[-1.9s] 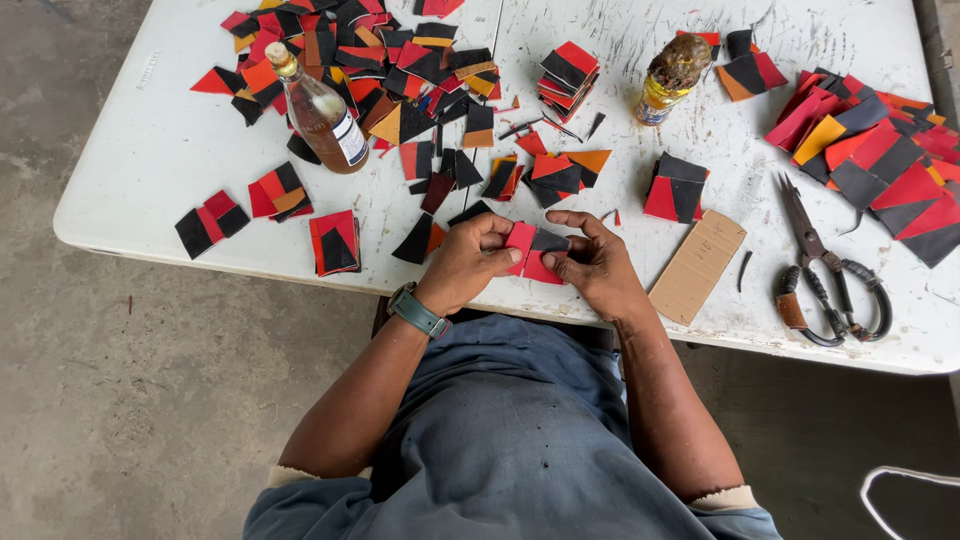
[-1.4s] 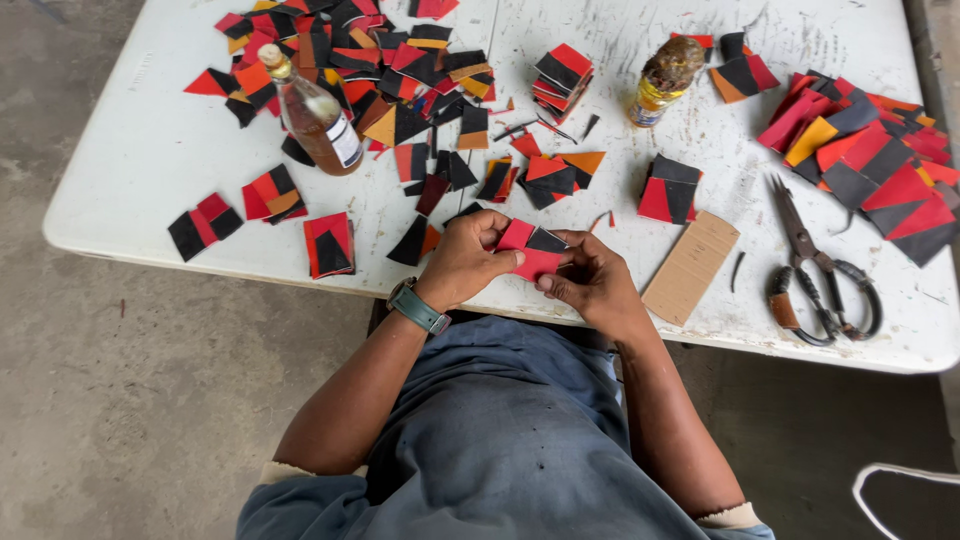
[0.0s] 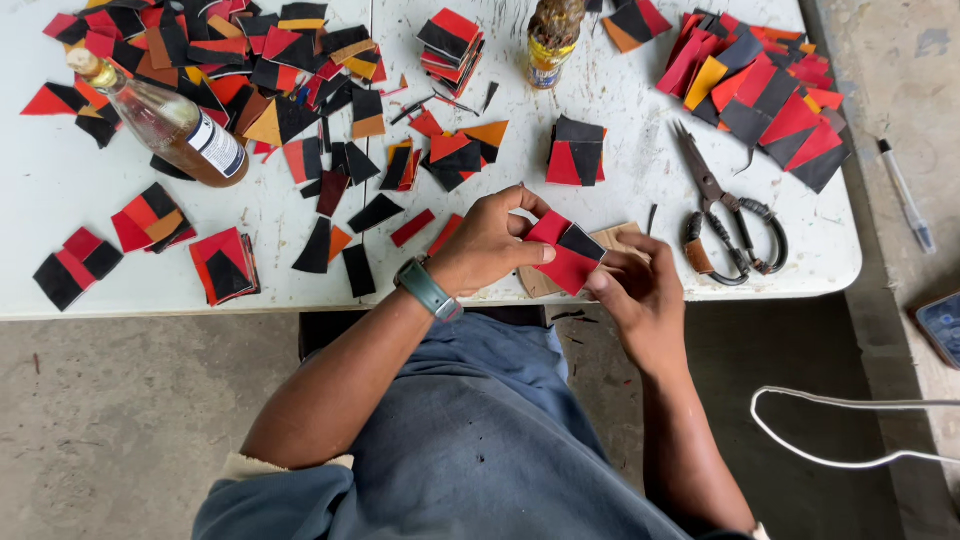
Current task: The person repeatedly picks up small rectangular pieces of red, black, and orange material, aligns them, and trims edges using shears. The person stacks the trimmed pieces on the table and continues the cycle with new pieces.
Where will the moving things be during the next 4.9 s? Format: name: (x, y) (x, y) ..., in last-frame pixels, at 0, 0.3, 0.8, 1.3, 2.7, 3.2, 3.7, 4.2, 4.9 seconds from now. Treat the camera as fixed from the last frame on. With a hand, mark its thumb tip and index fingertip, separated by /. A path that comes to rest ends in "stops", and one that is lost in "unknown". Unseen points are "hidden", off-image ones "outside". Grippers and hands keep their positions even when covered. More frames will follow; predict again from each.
red patchwork piece with black corner: (571, 256) (550, 234) (545, 239) (542, 239) (502, 243) (506, 246) (503, 254) (514, 254) (507, 274)
wide red leather strip: (543, 235) (515, 224) (498, 229) (502, 234) (466, 247) (469, 247) (465, 252) (478, 256) (481, 272)
left hand: (549, 258)/(549, 225) (524, 239)/(523, 227) (507, 251)/(506, 225) (510, 254)/(507, 228) (472, 236)/(464, 196) (472, 231)/(455, 189) (473, 233)/(460, 197) (480, 247)/(465, 199) (486, 262)/(469, 230)
right hand: (591, 277)/(613, 244) (554, 247)/(570, 206) (538, 258)/(562, 199) (533, 258)/(559, 201) (502, 242)/(507, 223) (498, 235)/(505, 222) (499, 229)/(495, 224) (500, 235)/(500, 228) (505, 263)/(500, 252)

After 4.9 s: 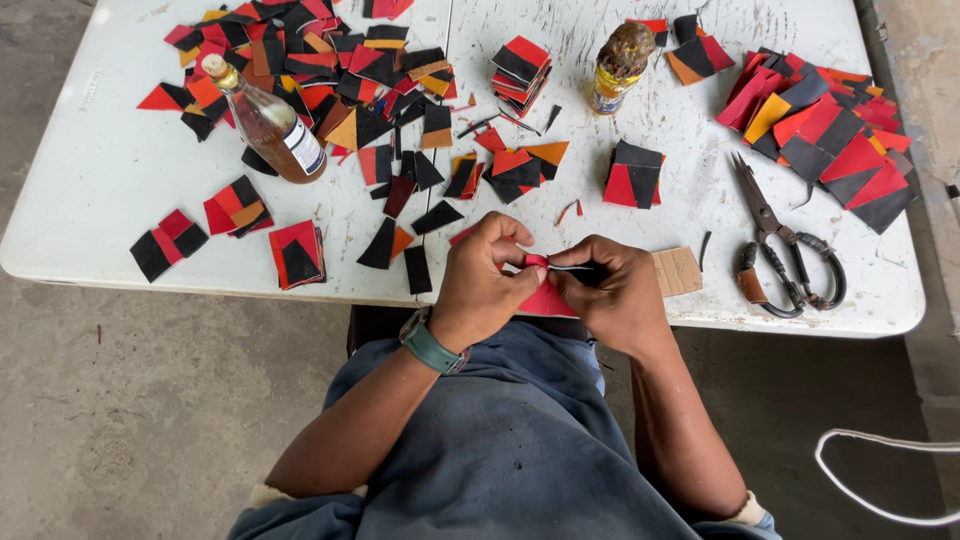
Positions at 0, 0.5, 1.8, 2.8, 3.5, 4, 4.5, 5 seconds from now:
metal shears with wrapped handles: (774, 233) (776, 232) (595, 301) (584, 323) (618, 321) (732, 284) (780, 253) (773, 238)
red patchwork piece with black corner: (558, 289) (529, 232) (561, 209) (558, 271) (603, 271) (609, 242) (633, 179) (631, 172)
left hand: (538, 275)/(525, 244) (534, 254)/(522, 200) (577, 231)/(582, 177) (573, 289)/(577, 245) (604, 274)/(615, 240) (606, 241)/(625, 214) (628, 157)/(630, 125) (406, 220)/(394, 201)
right hand: (556, 279)/(552, 268) (795, 284)/(829, 255) (563, 324)/(577, 326) (551, 327)/(560, 350) (584, 336)/(587, 344) (698, 309)/(704, 312) (767, 289)/(813, 265) (637, 263)/(641, 259)

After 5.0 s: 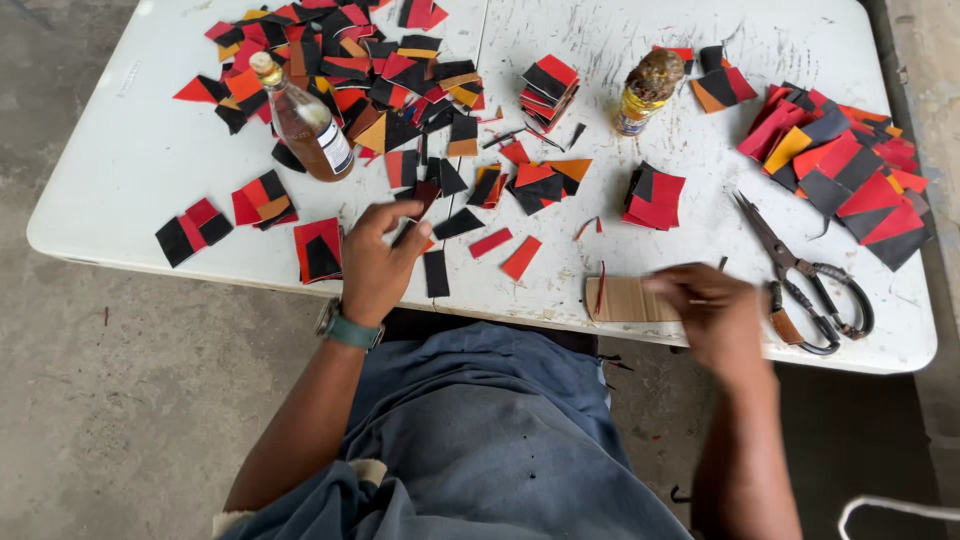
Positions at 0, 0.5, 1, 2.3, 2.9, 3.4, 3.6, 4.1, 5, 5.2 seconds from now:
patchwork piece with orange triangle and black: (535, 181) (535, 181) (539, 184) (554, 214) (524, 233) (522, 252) (574, 273) (560, 262) stops
left hand: (429, 225)/(418, 206) (435, 266)/(429, 248) (410, 259)/(400, 242) (452, 272)/(445, 254) (515, 235)/(514, 213) (503, 248)/(503, 234) (395, 229)/(394, 215) (420, 251)/(411, 241) (407, 261)/(400, 243) (403, 262)/(389, 246)
right hand: (652, 283)/(656, 279) (602, 193)/(624, 227) (550, 213)/(551, 168) (548, 236)/(548, 217) (528, 255)/(537, 186) (529, 273)/(551, 226) (572, 276)/(579, 263) (567, 267)/(578, 228) (576, 269)/(586, 230) (570, 259)/(571, 234)

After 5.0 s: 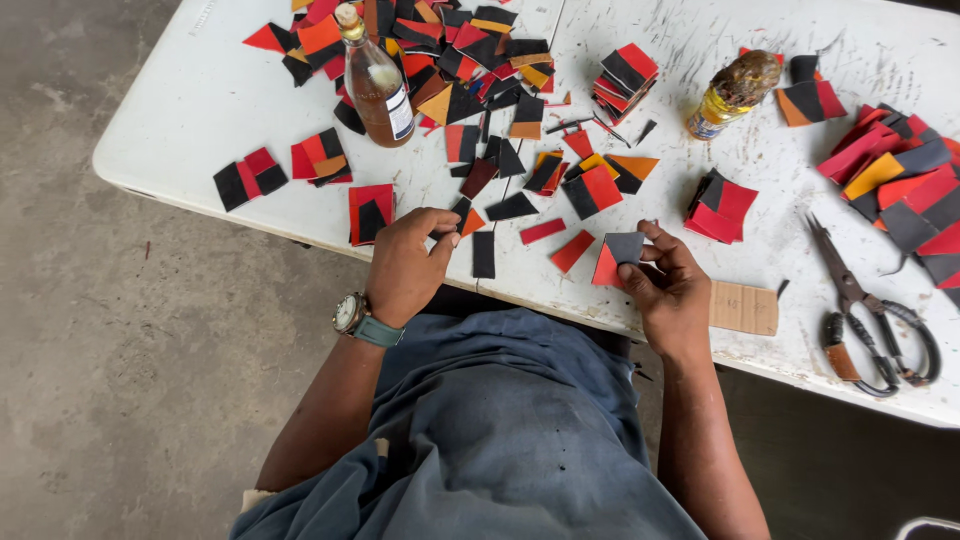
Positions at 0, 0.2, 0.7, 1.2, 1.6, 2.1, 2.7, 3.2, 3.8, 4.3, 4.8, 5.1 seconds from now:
patchwork piece with orange triangle and black: (617, 258) (608, 254) (604, 251) (583, 264) (579, 263) (576, 260) (584, 257) (581, 258) (604, 257) (594, 263) (598, 269) (600, 270)
black leather strip: (483, 253) (483, 253) (488, 255) (547, 260) (549, 261) (544, 256) (552, 250) (549, 253) (570, 250) (563, 254) (569, 264) (568, 250)
left hand: (457, 236)/(453, 218) (452, 237)/(440, 219) (494, 261)/(485, 230) (547, 256)/(542, 209) (547, 258)/(543, 209) (547, 260)/(537, 211) (551, 278)/(546, 228) (550, 276)/(544, 231) (570, 258)/(575, 229) (569, 255)/(579, 233) (582, 248)/(582, 242) (584, 247)/(585, 240)
right hand: (625, 269)/(642, 231) (619, 259)/(624, 232) (607, 264)/(618, 232) (593, 269)/(600, 249) (587, 269)/(594, 248) (574, 280)/(583, 246) (577, 280)/(584, 251) (565, 278)/(578, 252) (597, 268)/(596, 242) (585, 268)/(594, 244) (602, 252)/(603, 245) (595, 248)/(602, 248)

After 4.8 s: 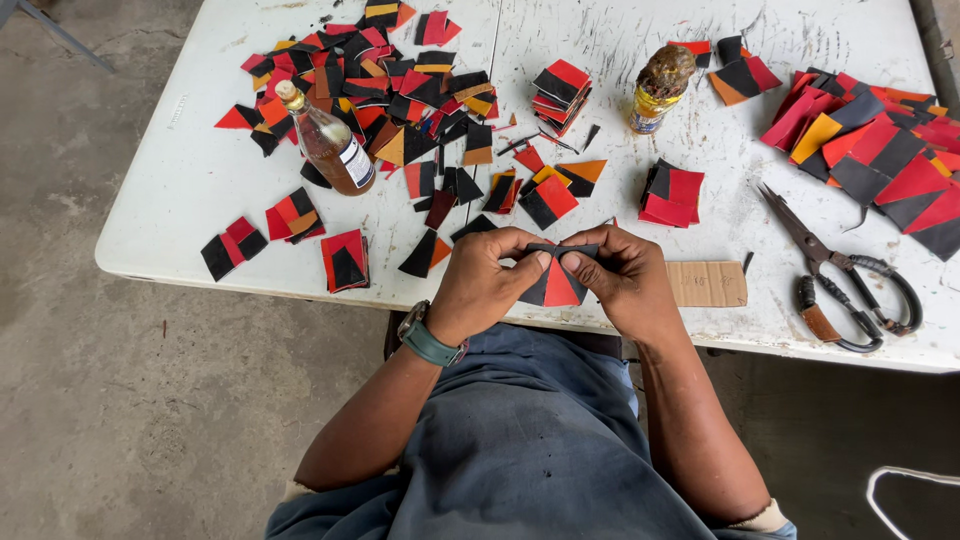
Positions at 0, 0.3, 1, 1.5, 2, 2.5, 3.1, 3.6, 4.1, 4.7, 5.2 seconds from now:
metal shears with wrapped handles: (822, 262) (822, 262) (822, 262) (822, 262) (828, 269) (834, 295) (796, 332) (718, 360) (744, 372) (835, 326) (808, 268)
patchwork piece with orange triangle and black: (566, 276) (567, 276) (580, 267) (601, 273) (650, 293) (651, 294) (662, 300) (688, 275) (762, 302) (666, 285) (646, 280)
black leather strip: (535, 276) (533, 263) (550, 270) (565, 260) hidden hidden hidden hidden hidden hidden hidden
left hand: (544, 259)/(545, 253) (547, 257)/(548, 251) (554, 299)/(561, 239) (576, 278)/(567, 241) (639, 270)/(637, 266) (622, 268)/(614, 272) (660, 278)/(664, 259) (690, 293)/(702, 255) (755, 325)/(778, 287) (662, 288)/(678, 255) (639, 282)/(643, 250)
right hand: (567, 259)/(568, 252) (560, 257)/(566, 255) (583, 294)/(576, 271) (584, 285)/(598, 284) (846, 320)/(878, 295) (835, 351)/(882, 321) (730, 362)/(753, 354) (677, 371)/(673, 381) (688, 378)/(697, 383) (796, 352)/(850, 355) (820, 309)/(856, 267)

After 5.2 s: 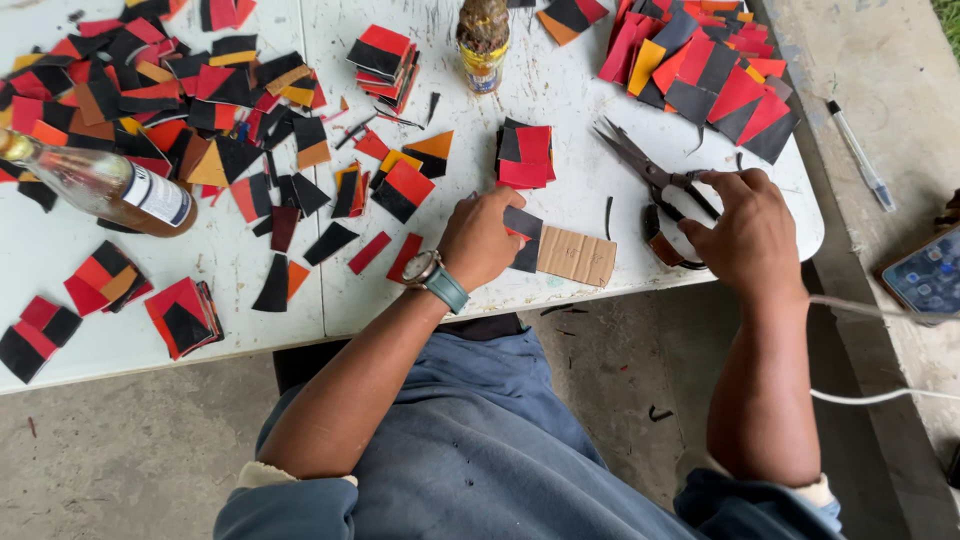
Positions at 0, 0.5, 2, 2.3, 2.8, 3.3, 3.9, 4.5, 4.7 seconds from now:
patchwork piece with orange triangle and black: (519, 240) (534, 154) (519, 147) stops
half orange, half black patchwork piece: (402, 189) (402, 189) (428, 179) (425, 172) (436, 213) (442, 226) (432, 228) (427, 236) (442, 229)
narrow red leather strip: (369, 252) (369, 252) (369, 252) (369, 252) (369, 252) (371, 243) (364, 228) (371, 248) (366, 251)
left hand: (520, 239)/(516, 206) (536, 142)/(527, 115) (272, 282)/(258, 275) (275, 277)/(263, 270) (304, 284)/(293, 278) (363, 247)/(361, 235) (388, 242)/(373, 216) (382, 250)/(386, 235) (376, 251)/(377, 241)
right hand: (683, 225)/(704, 177) (628, 236)/(633, 241) (435, 195)/(427, 156) (436, 196)/(423, 154) (455, 215)/(443, 180) (462, 229)/(454, 204) (456, 227)/(450, 203) (452, 234)/(444, 204) (467, 230)/(460, 201)

